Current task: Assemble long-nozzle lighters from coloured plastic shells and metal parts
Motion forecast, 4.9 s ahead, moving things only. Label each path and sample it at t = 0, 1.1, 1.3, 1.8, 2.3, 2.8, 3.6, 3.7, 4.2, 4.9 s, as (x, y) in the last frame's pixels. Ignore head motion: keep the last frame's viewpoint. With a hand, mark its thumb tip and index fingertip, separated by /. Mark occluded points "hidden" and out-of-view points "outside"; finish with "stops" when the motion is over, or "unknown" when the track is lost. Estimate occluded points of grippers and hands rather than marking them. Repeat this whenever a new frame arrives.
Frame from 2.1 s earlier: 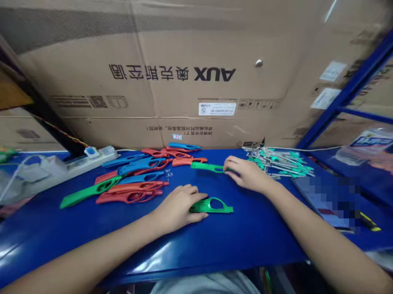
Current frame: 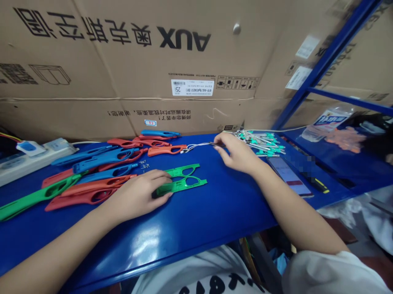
metal nozzle with teal tip and wires: (216, 145) (203, 170) (204, 168) (208, 169) (207, 174) (210, 177) (207, 177) (208, 179) (212, 180) (208, 181)
left hand: (171, 193)/(173, 186) (170, 180)/(168, 160) (175, 188)/(172, 162) (171, 182)/(176, 172) (171, 182)/(176, 176) (176, 189)/(181, 184) (170, 178)/(175, 178) (171, 181)/(176, 181) (174, 183)/(178, 183) (174, 188)/(178, 184)
right hand: (217, 149)/(214, 147) (199, 173)/(198, 173) (200, 169)/(198, 170) (204, 173)/(202, 170) (204, 177)/(200, 179) (207, 179)/(206, 179) (204, 180)/(203, 181) (204, 182)/(204, 183) (203, 181)/(207, 185) (203, 184)/(205, 189)

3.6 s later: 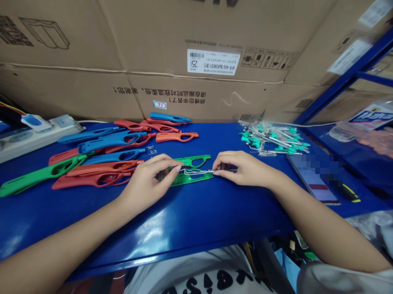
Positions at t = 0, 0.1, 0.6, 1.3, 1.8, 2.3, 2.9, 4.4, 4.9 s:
green lighter shell half: (183, 179) (183, 179) (184, 178) (184, 179) (181, 184) (182, 184) (181, 184) (181, 190) (182, 188)
metal nozzle with teal tip and wires: (221, 171) (221, 173) (225, 174) (221, 175) (219, 179) (217, 177) stops
left hand: (180, 168)/(185, 168) (182, 171)/(186, 171) (184, 174)/(188, 173) (184, 179)/(188, 175) (181, 184)/(187, 181) (181, 188)/(187, 179) (181, 197)/(185, 185) (185, 196)/(185, 184) (183, 197)/(186, 179)
right hand: (217, 174)/(215, 174) (216, 176)/(216, 176) (215, 174)/(219, 178) (215, 177)/(216, 182) (202, 182)/(200, 178) (198, 186)/(198, 184) (199, 182)/(201, 182) (199, 186)/(199, 186) (200, 184)/(200, 185)

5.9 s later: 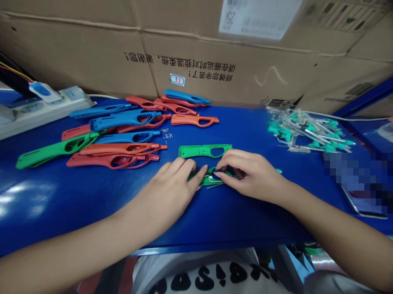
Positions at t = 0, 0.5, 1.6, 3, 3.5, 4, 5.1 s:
green lighter shell half: (204, 180) (205, 178) (205, 176) (201, 172) (199, 172) (198, 173) (202, 169)
left hand: (196, 186)/(208, 168) (203, 184)/(213, 168) (205, 183)/(212, 168) (196, 180)/(213, 175) (195, 182)/(213, 178) (192, 184)/(210, 177) (191, 184)/(211, 175)
right hand: (219, 174)/(218, 172) (219, 172)/(220, 177) (219, 170)/(221, 171) (226, 171)/(222, 172) (227, 175)/(221, 177) (227, 174)/(223, 176) (230, 170)/(225, 168)

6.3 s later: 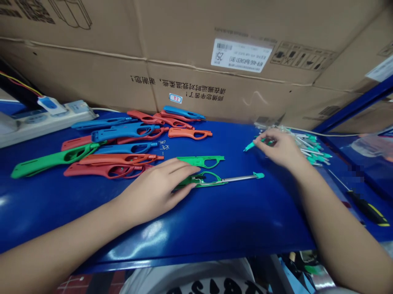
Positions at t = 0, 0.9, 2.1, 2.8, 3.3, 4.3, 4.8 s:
green lighter shell half: (195, 180) (195, 181) (194, 180) (195, 182) (193, 184) (190, 186) (189, 186)
teal plastic trigger: (250, 146) (229, 167) (222, 169) (210, 175) (207, 178) (204, 181) (204, 181)
left hand: (193, 185)/(201, 176) (197, 186)/(199, 183) (195, 186)/(198, 179) (196, 186)/(199, 176) (198, 190)/(201, 179) stops
right hand: (256, 141)/(258, 144) (231, 168)/(232, 164) (227, 173)/(229, 174) (220, 179)/(218, 178) (216, 183)/(213, 182) (213, 185)/(212, 186) (216, 183)/(213, 184)

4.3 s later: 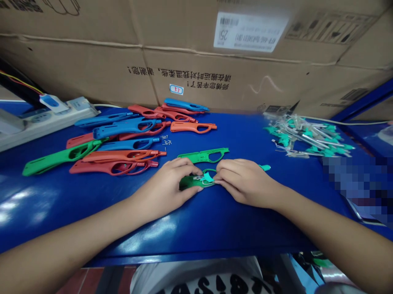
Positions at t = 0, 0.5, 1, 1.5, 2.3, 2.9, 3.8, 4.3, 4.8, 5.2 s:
green lighter shell half: (193, 182) (193, 182) (192, 182) (193, 181) (196, 182) (199, 180) (196, 179) (194, 179) (196, 179) (200, 176)
left hand: (200, 187)/(203, 177) (201, 186)/(203, 177) (201, 186)/(204, 177) (201, 186)/(203, 174) (203, 186)/(207, 173) (200, 189)/(200, 171) (192, 187)/(198, 177) (191, 185)/(193, 176) (188, 186)/(191, 179) (192, 183)/(198, 174)
right hand: (217, 181)/(216, 182) (221, 179)/(219, 180) (220, 179)/(216, 182) (220, 182)/(216, 183) (222, 181)/(221, 186) (225, 197)/(210, 176) (212, 204)/(203, 177) (214, 199)/(204, 177) (213, 199)/(204, 176) (225, 165)/(217, 145)

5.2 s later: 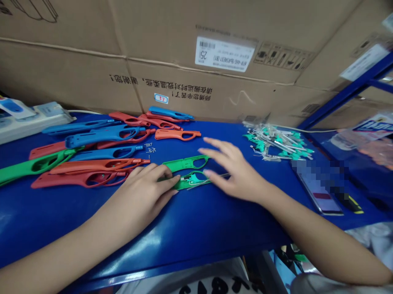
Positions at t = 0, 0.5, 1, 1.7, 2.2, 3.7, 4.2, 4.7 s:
clear plastic gas tank: hidden hidden (229, 135) (188, 214) (191, 205) (180, 176) (182, 174) (181, 178)
left hand: (176, 190)/(182, 182) (178, 189)/(187, 180) (187, 188)/(194, 172) (186, 184)/(192, 185) (187, 193)/(194, 185) (176, 166)/(171, 185) (178, 171)/(170, 189) (183, 175)/(178, 189)
right hand: (208, 171)/(200, 152) (266, 145)/(266, 144) (233, 143)/(234, 144) (193, 187)/(193, 184) (197, 208)/(198, 204) (198, 187)/(198, 187) (200, 176)/(204, 175) (199, 186)/(196, 187)

